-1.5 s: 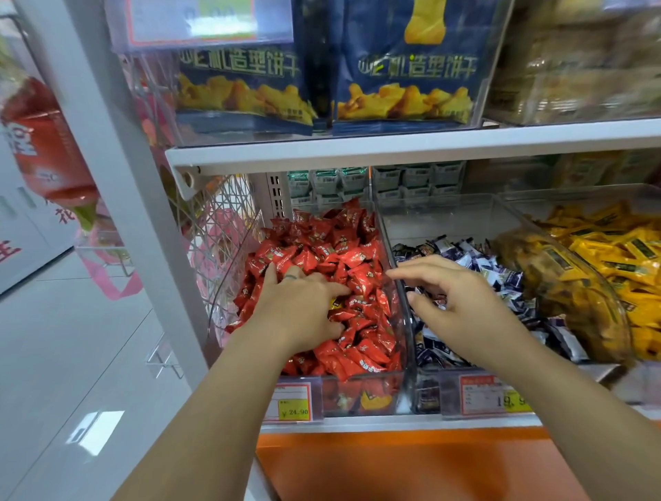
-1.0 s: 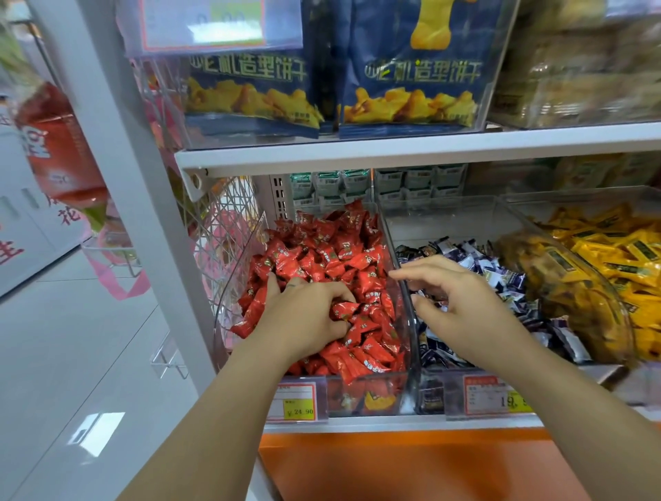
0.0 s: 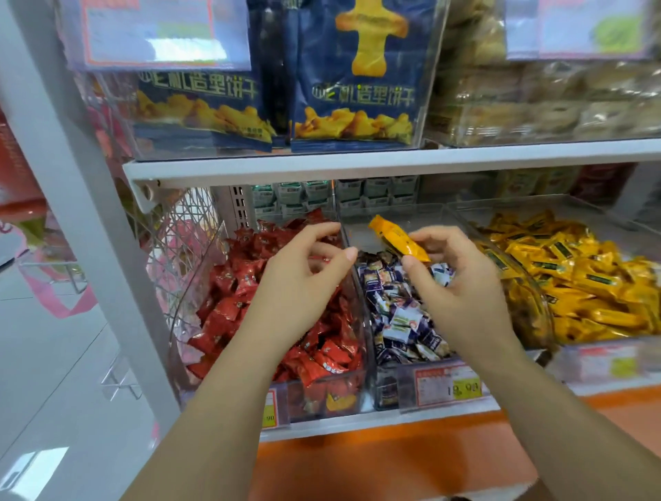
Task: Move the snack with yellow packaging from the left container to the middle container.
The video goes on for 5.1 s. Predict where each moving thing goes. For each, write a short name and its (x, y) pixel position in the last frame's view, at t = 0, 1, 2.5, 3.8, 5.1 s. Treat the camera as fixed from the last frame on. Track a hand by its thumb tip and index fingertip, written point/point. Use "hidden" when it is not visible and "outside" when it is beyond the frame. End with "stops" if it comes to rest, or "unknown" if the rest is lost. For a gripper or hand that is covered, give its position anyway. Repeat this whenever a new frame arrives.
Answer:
yellow wrapped snack: (341, 402) (341, 402) (341, 402) (293, 315) hidden
left hand: (353, 248)/(347, 224) (325, 356)/(341, 349) (330, 355)/(343, 341) (296, 307)/(303, 282) (358, 302)/(376, 286)
right hand: (403, 257)/(404, 241) (363, 354)/(345, 352) (365, 359)/(349, 355) (330, 335)/(314, 297) (542, 247)/(530, 252)

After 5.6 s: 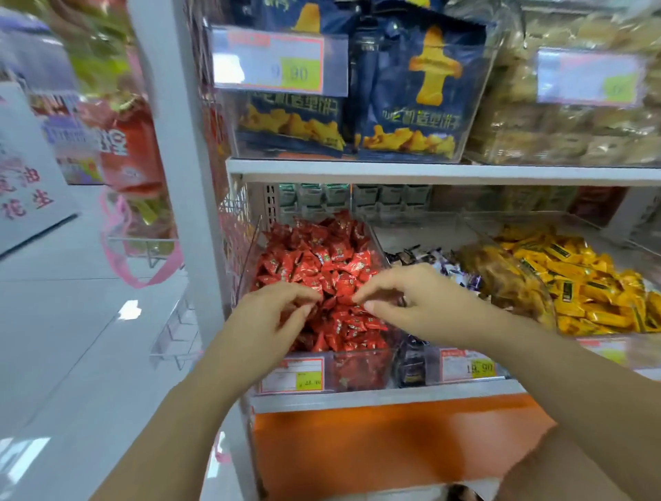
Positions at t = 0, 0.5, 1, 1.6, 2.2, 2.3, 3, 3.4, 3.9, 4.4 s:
left hand: (309, 304)/(328, 295) (289, 346)/(322, 335) (299, 355)/(322, 311) (296, 365)/(321, 325) (297, 365)/(325, 322) (299, 363)/(326, 320) (264, 316)/(303, 298) (218, 330)/(254, 312) (211, 334)/(247, 322) (219, 327)/(247, 318)
right hand: (363, 300)/(346, 299) (351, 386)/(314, 359) (347, 386)/(313, 333) (350, 415)/(317, 358) (346, 394)/(316, 357) (340, 370)/(317, 343) (352, 305)/(334, 302) (265, 336)/(244, 344) (314, 322)/(295, 313) (253, 330)/(249, 325)

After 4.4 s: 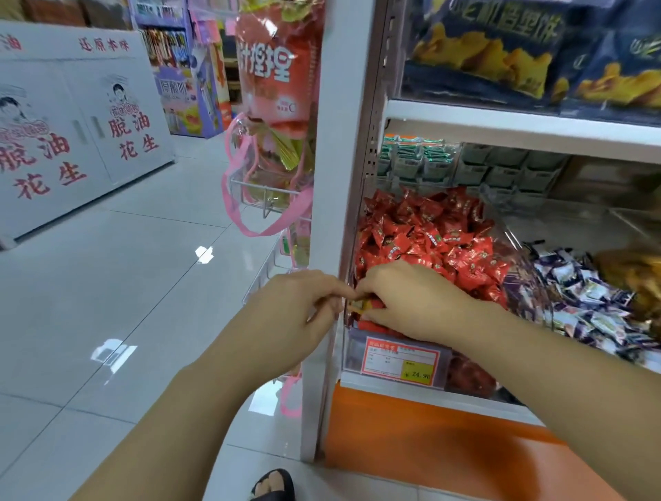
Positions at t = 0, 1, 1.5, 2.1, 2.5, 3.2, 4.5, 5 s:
yellow wrapped snack: (364, 306) (561, 264) outside hidden hidden hidden hidden hidden
blue and white wrapped candies: hidden hidden hidden hidden hidden hidden (431, 269) (464, 254)
left hand: (333, 295)/(361, 291) (465, 257)/(488, 249) (540, 264)/(568, 258) (349, 280)/(388, 281) (328, 306)/(354, 317) (323, 309)/(354, 315) (405, 272)/(420, 240) (429, 280)/(447, 247)
right hand: (358, 303)/(351, 297) (545, 274)/(553, 258) outside (404, 286)/(373, 287) (367, 315)/(356, 322) (366, 344)/(360, 335) (416, 259)/(408, 248) (442, 265)/(433, 242)

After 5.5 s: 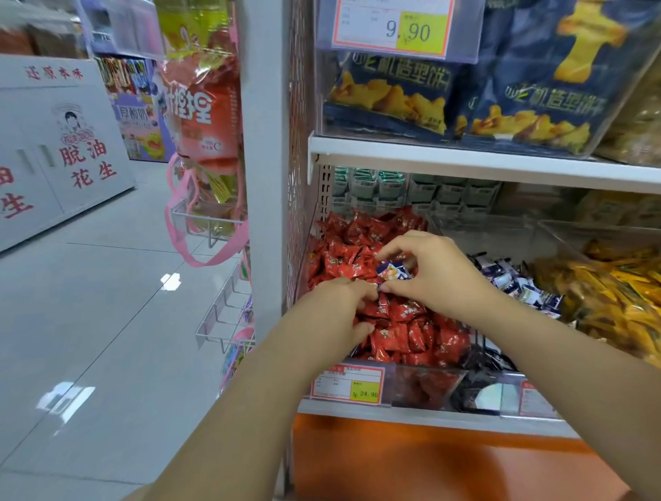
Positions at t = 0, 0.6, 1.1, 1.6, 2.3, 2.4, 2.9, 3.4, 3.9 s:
blue and white wrapped candies: (393, 272) (369, 289) (452, 261) hidden hidden hidden hidden hidden hidden
blue and white wrapped candy: hidden (343, 344) (394, 264) hidden hidden hidden hidden hidden hidden
left hand: (373, 320)/(381, 288) (351, 357)/(377, 333) (400, 264)/(422, 239) (499, 265)/(520, 243) (312, 294)/(337, 284) (305, 295)/(333, 282) (289, 303)/(308, 299) (287, 304)/(305, 298) (286, 303)/(307, 294)
right hand: (379, 284)/(373, 258) (364, 296)/(352, 279) (427, 268)/(420, 240) (545, 281)/(537, 253) (368, 301)/(358, 265) (348, 320)/(336, 285) (397, 308)/(373, 289) (387, 286)/(381, 274) (349, 292)/(360, 269)

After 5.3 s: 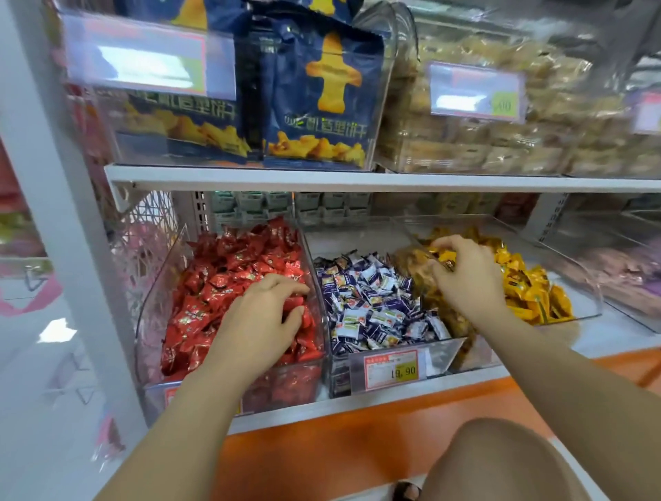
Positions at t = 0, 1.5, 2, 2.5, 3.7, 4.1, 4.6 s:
yellow wrapped snack: hidden (172, 292) (172, 292) (175, 286) (362, 248) (465, 251) hidden
yellow wrapped snack: hidden (179, 295) (211, 287) hidden (366, 290) (383, 310) (383, 311)
left hand: (301, 302)/(310, 285) (89, 309)/(116, 295) (84, 312)/(113, 294) (86, 308)/(115, 292) (299, 290)/(315, 280) (320, 293)/(333, 282) (317, 293)/(331, 282)
right hand: (431, 257)/(433, 245) (193, 304)/(193, 291) (195, 300)/(192, 274) (179, 296)/(173, 278) (385, 230)/(387, 237) (463, 252)/(462, 247) (393, 315)/(378, 302)

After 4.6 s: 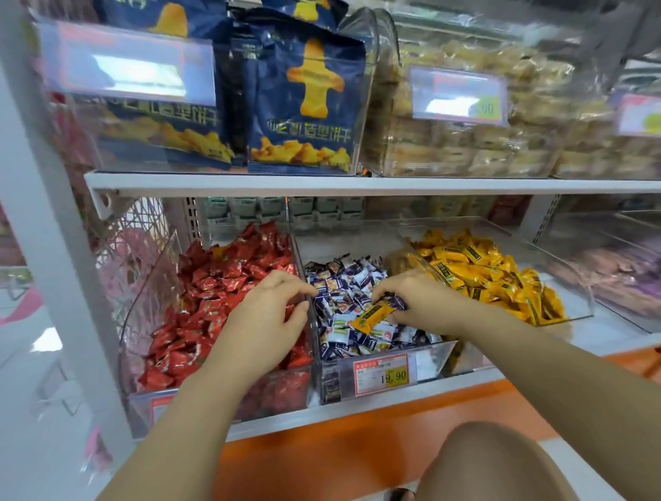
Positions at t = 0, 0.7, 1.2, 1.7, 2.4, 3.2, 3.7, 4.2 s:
yellow wrapped snack: hidden hidden hidden hidden hidden (172, 286) (342, 258) (435, 253)
left hand: (306, 298)/(320, 287) (276, 296)/(293, 286) (38, 306)/(77, 287) (27, 299)/(56, 291) (32, 297)/(55, 294) (23, 292)/(55, 279) (181, 284)/(204, 275) (267, 274)/(284, 273)
right hand: (384, 318)/(369, 306) (363, 260)/(359, 246) (189, 292)/(181, 279) (182, 281)/(190, 283) (178, 302)/(181, 288) (173, 285)/(156, 265) (353, 265)/(347, 256) (419, 255)/(418, 238)

